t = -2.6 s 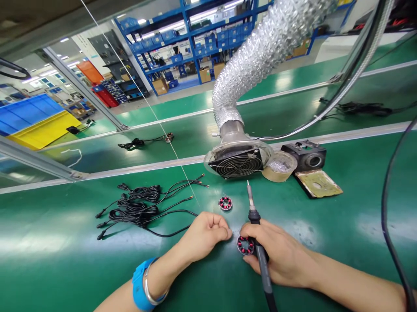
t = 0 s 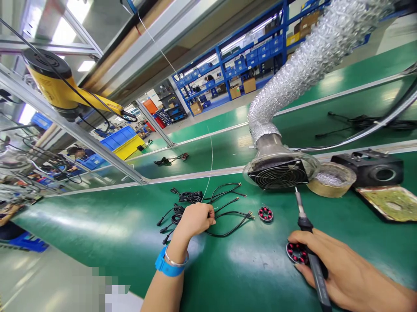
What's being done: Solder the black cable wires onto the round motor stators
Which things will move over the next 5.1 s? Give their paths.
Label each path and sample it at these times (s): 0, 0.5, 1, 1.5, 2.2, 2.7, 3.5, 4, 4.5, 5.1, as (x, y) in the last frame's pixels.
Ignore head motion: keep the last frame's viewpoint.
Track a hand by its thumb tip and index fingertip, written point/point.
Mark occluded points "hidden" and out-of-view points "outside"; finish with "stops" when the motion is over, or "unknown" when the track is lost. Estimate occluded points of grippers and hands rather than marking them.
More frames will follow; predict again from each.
soldering iron: (311, 251) (307, 251) (312, 248) (322, 244) (321, 244) (325, 253) (321, 253) (386, 252) (378, 250) (378, 259)
round motor stator with red coils: (296, 252) (293, 252) (297, 244) (299, 247) (296, 248) (295, 244) (294, 248) (303, 245) stops
bundled black cable: (182, 221) (168, 221) (201, 251) (215, 252) (205, 244) (205, 239) (210, 236) (216, 233) (220, 230) (222, 229)
thin silver solder wire: (212, 160) (168, 165) (208, 137) (221, 133) (213, 136) (218, 136) (218, 143) (218, 149) stops
left hand: (213, 222)/(212, 222) (169, 207)/(161, 215) (274, 288)/(273, 271) (294, 258)/(281, 256) (286, 236)/(285, 256) (286, 242)/(285, 256) (286, 240)/(285, 253) (282, 234)/(279, 243) stops
right hand: (302, 261)/(291, 244) (303, 260)/(290, 245) (307, 254)/(295, 238) (304, 246)/(301, 238) (300, 249)/(298, 238) (301, 253)/(295, 244) (297, 241)/(290, 237) (357, 246)/(335, 219) (339, 240)/(329, 234) (341, 253)/(327, 242)

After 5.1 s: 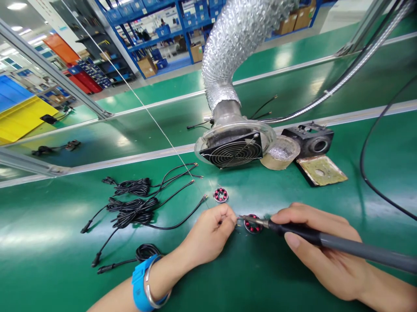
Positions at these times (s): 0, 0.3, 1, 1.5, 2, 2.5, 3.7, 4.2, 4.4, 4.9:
soldering iron: (316, 237) (317, 238) (273, 235) (269, 239) (268, 233) (323, 240) (332, 254) (282, 247) (274, 245) (273, 246)
thin silver solder wire: (156, 124) (157, 124) (150, 124) (142, 129) (142, 128) (142, 128) (143, 130) (139, 117) stops
right hand: (286, 232)/(276, 225) (289, 233)/(278, 224) (253, 223)/(242, 224) (255, 228)/(241, 224) (253, 222)/(239, 219) (295, 235)/(278, 228) (303, 250)/(283, 239) (261, 232)/(249, 230) (258, 232)/(245, 234) (255, 236)/(244, 235)

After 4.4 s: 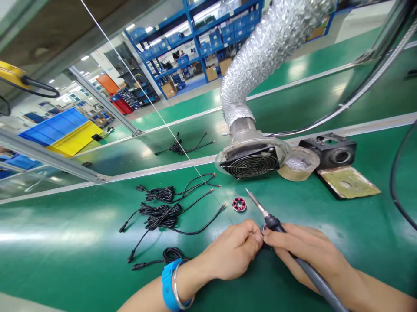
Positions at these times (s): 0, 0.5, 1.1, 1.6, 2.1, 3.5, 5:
soldering iron: (296, 256) (295, 256) (288, 244) (294, 235) (359, 264) (323, 243) (290, 249)
round motor stator with red coils: (266, 231) (266, 232) (266, 229) (267, 226) (270, 225) (270, 225) (277, 251)
bundled black cable: (173, 256) (173, 255) (176, 254) (179, 252) (182, 250) (184, 249) (178, 253)
thin silver solder wire: (171, 133) (171, 135) (172, 136) (172, 138) (174, 143) (174, 144) (194, 131)
left hand: (262, 235)/(257, 247) (262, 233)/(257, 246) (260, 232)/(254, 240) (257, 232)/(256, 240) (257, 233)/(258, 240) (262, 229)/(258, 240) (237, 216)/(245, 210)
right hand: (279, 241)/(265, 241) (276, 246)/(264, 242) (275, 238)/(262, 233) (278, 232)/(266, 226) (333, 260)/(310, 248) (295, 233)/(282, 221) (280, 257)/(266, 241)

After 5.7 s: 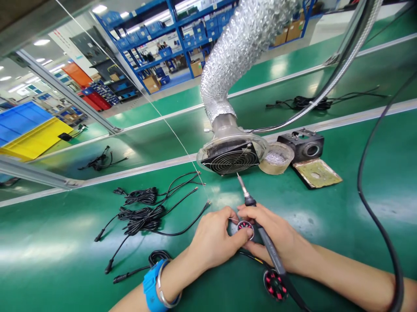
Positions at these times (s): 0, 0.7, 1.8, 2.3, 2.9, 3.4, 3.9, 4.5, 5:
soldering iron: (263, 231) (262, 233) (266, 233) (264, 233) (269, 225) (268, 220) (270, 224) (280, 236) (275, 238)
round motor stator with red coils: (245, 230) (245, 234) (246, 231) (247, 230) (254, 223) (255, 220) (254, 221) (248, 221) (247, 222)
bundled black cable: (143, 224) (143, 224) (143, 224) (143, 224) (143, 226) (133, 227) (135, 244) (159, 243) (158, 244)
thin silver solder wire: (173, 132) (165, 137) (168, 134) (159, 138) (163, 140) (150, 134) (153, 126) (152, 116) (148, 123)
left hand: (248, 229)/(237, 228) (239, 219)/(232, 225) (240, 237)/(235, 245) (237, 219)/(231, 231) (198, 211)/(198, 218) (103, 220)/(107, 222) (180, 232)/(173, 237) (234, 229)/(236, 239) (242, 222)/(239, 232)
right hand: (252, 237)/(239, 218) (255, 242)/(238, 217) (260, 240)/(241, 221) (257, 238)/(239, 218) (256, 229)/(245, 211) (256, 230)/(247, 209) (257, 229)/(246, 208) (259, 233)/(252, 222) (252, 233)/(249, 225)

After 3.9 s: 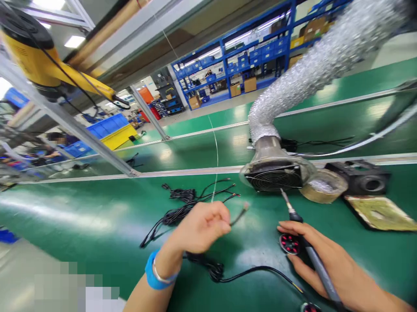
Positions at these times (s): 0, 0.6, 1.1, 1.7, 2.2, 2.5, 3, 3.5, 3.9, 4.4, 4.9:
soldering iron: (311, 250) (325, 260) (319, 261) (313, 262) (313, 253) (312, 249) (365, 254) (360, 259) (365, 266) stops
bundled black cable: (186, 227) (205, 234) (205, 233) (203, 227) (202, 227) (204, 226) (206, 226) stops
thin silver solder wire: (216, 140) (213, 133) (209, 138) (208, 140) (210, 142) (211, 144) (210, 147) stops
left hand: (225, 227)/(218, 230) (271, 241)/(271, 253) (280, 236)/(276, 247) (277, 245)/(272, 255) (276, 239)/(270, 247) (274, 229)/(269, 239) stops
right hand: (294, 252)/(284, 227) (299, 252)/(293, 238) (291, 250)/(289, 240) (289, 244)/(282, 238) (288, 240)/(281, 233) (291, 236)/(281, 226) (331, 244)/(317, 233) (329, 249)/(314, 240) (332, 255)/(313, 244) stops

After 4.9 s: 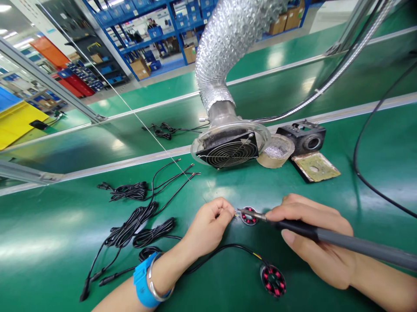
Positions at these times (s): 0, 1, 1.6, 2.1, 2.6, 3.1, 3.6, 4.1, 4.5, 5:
soldering iron: (315, 233) (349, 175) (269, 232) (269, 234) (265, 220) (287, 227) (313, 234) (312, 239) (318, 242) (316, 237)
thin silver solder wire: (147, 127) (145, 127) (143, 126) (142, 127) (139, 127) (137, 126) (140, 130) stops
right hand: (286, 226)/(269, 222) (315, 164)/(311, 151) (247, 217)/(238, 219) (250, 220)/(239, 220) (248, 216)/(239, 212) (264, 218)/(250, 204) (286, 230)/(268, 223) (287, 236)/(266, 229) (289, 237)/(270, 228) (284, 229)/(266, 215)

